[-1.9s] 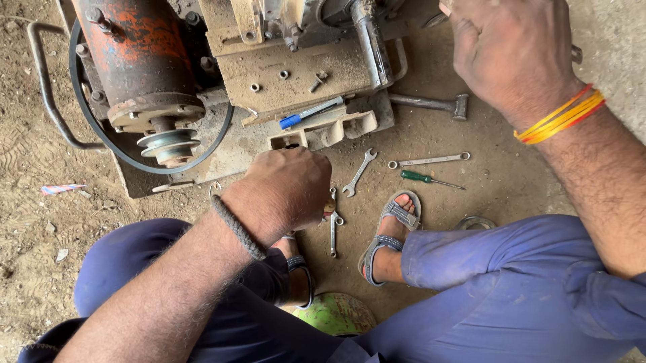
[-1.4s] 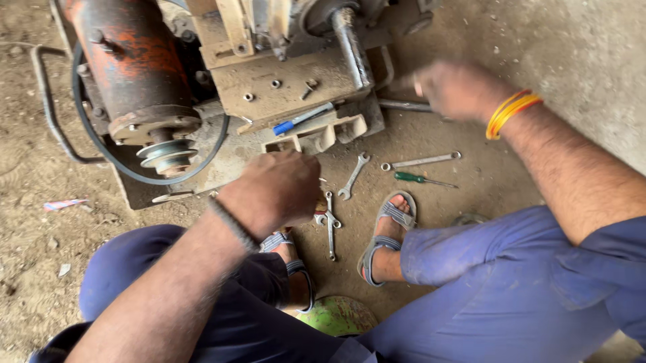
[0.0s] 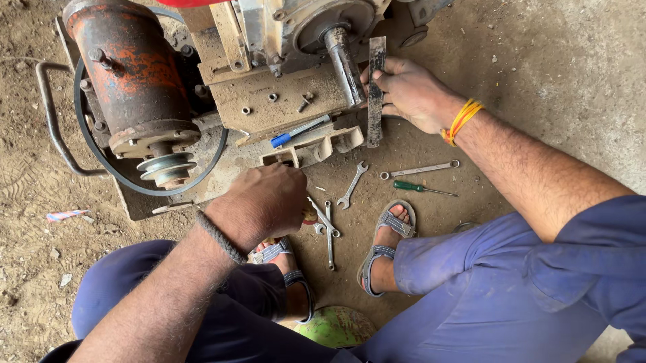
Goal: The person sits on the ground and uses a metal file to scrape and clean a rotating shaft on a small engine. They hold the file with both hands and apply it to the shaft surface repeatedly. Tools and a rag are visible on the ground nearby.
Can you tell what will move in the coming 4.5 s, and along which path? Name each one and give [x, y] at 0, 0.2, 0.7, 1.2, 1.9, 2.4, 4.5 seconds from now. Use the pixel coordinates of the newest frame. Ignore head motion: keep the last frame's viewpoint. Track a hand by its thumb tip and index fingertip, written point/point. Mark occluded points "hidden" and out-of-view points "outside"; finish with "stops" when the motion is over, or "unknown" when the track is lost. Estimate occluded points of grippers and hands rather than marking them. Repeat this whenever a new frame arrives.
flat metal file: [376, 92] [369, 85] [367, 82] [373, 65] [378, 71] [384, 61] hidden
yellow-brown rag: [308, 214] [308, 212] [305, 209] [307, 211] [308, 210] [308, 209] [320, 210]
left hand: [298, 217]/[288, 212] [294, 215]/[286, 210] [293, 216]/[283, 207] [299, 215]/[286, 210] [297, 212]/[283, 208] [293, 208]/[284, 203] [305, 204]/[292, 203]
right hand: [367, 70]/[356, 78] [361, 65]/[353, 63] [357, 60]/[354, 59] [366, 48]/[360, 33] [378, 43]/[371, 34] [383, 40]/[385, 29] [415, 11]/[429, 19]

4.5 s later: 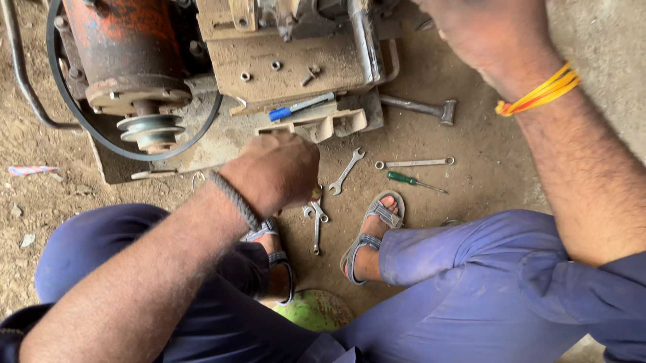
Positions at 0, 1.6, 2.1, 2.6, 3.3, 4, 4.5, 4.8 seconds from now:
flat metal file: hidden [484, 74] [479, 58] [426, 63] [403, 71] hidden hidden hidden
right hand: outside [457, 11]/[448, 23] [456, 3]/[447, 25] outside/[438, 26] outside/[429, 15] outside/[447, 22] [435, 31]/[436, 47] [433, 38]/[435, 53]

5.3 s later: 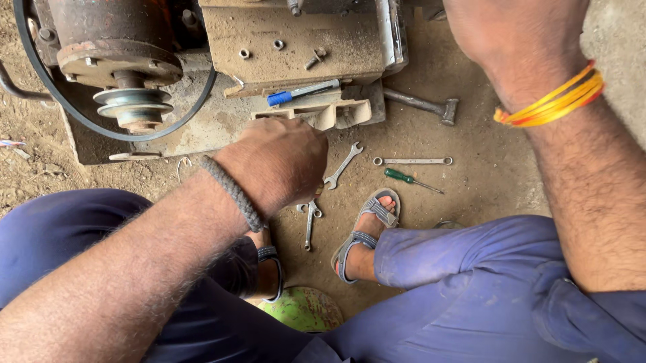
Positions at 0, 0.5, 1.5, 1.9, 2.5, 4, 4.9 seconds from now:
flat metal file: hidden hidden [460, 42] [517, 1] [465, 13] [426, 33] [457, 57]
yellow-brown rag: [318, 188] [316, 192] [303, 179] [304, 180] [308, 181] hidden hidden
left hand: [302, 178]/[290, 171] [296, 176]/[280, 178] [285, 173]/[279, 165] [292, 175]/[282, 164] [303, 179]/[286, 166] [307, 184]/[299, 164] [302, 174]/[299, 158]
right hand: [455, 22]/[456, 37] outside/[421, 0] [457, 40]/[467, 38] [471, 52]/[475, 54] [467, 49]/outside [444, 62]/[429, 28] [462, 71]/[459, 79]

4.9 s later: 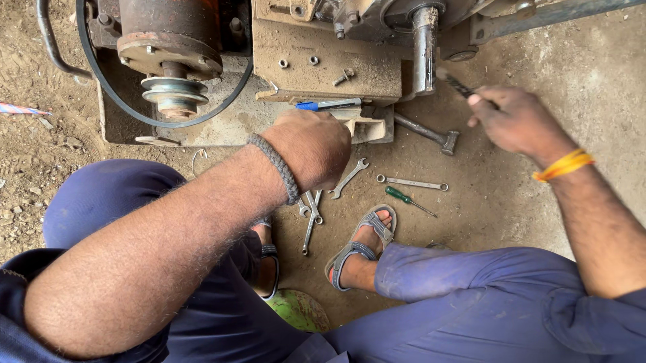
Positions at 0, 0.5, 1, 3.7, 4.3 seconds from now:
flat metal file: [468, 93] [467, 91] [442, 136] [452, 86] [503, 102]
left hand: [324, 174]/[322, 160] [322, 168]/[314, 164] [384, 169]/[391, 155] unknown
right hand: [471, 105]/[468, 112] [440, 85]/[448, 90] [438, 79]/[424, 100] [474, 56]/[480, 31] [548, 54]/[551, 28]

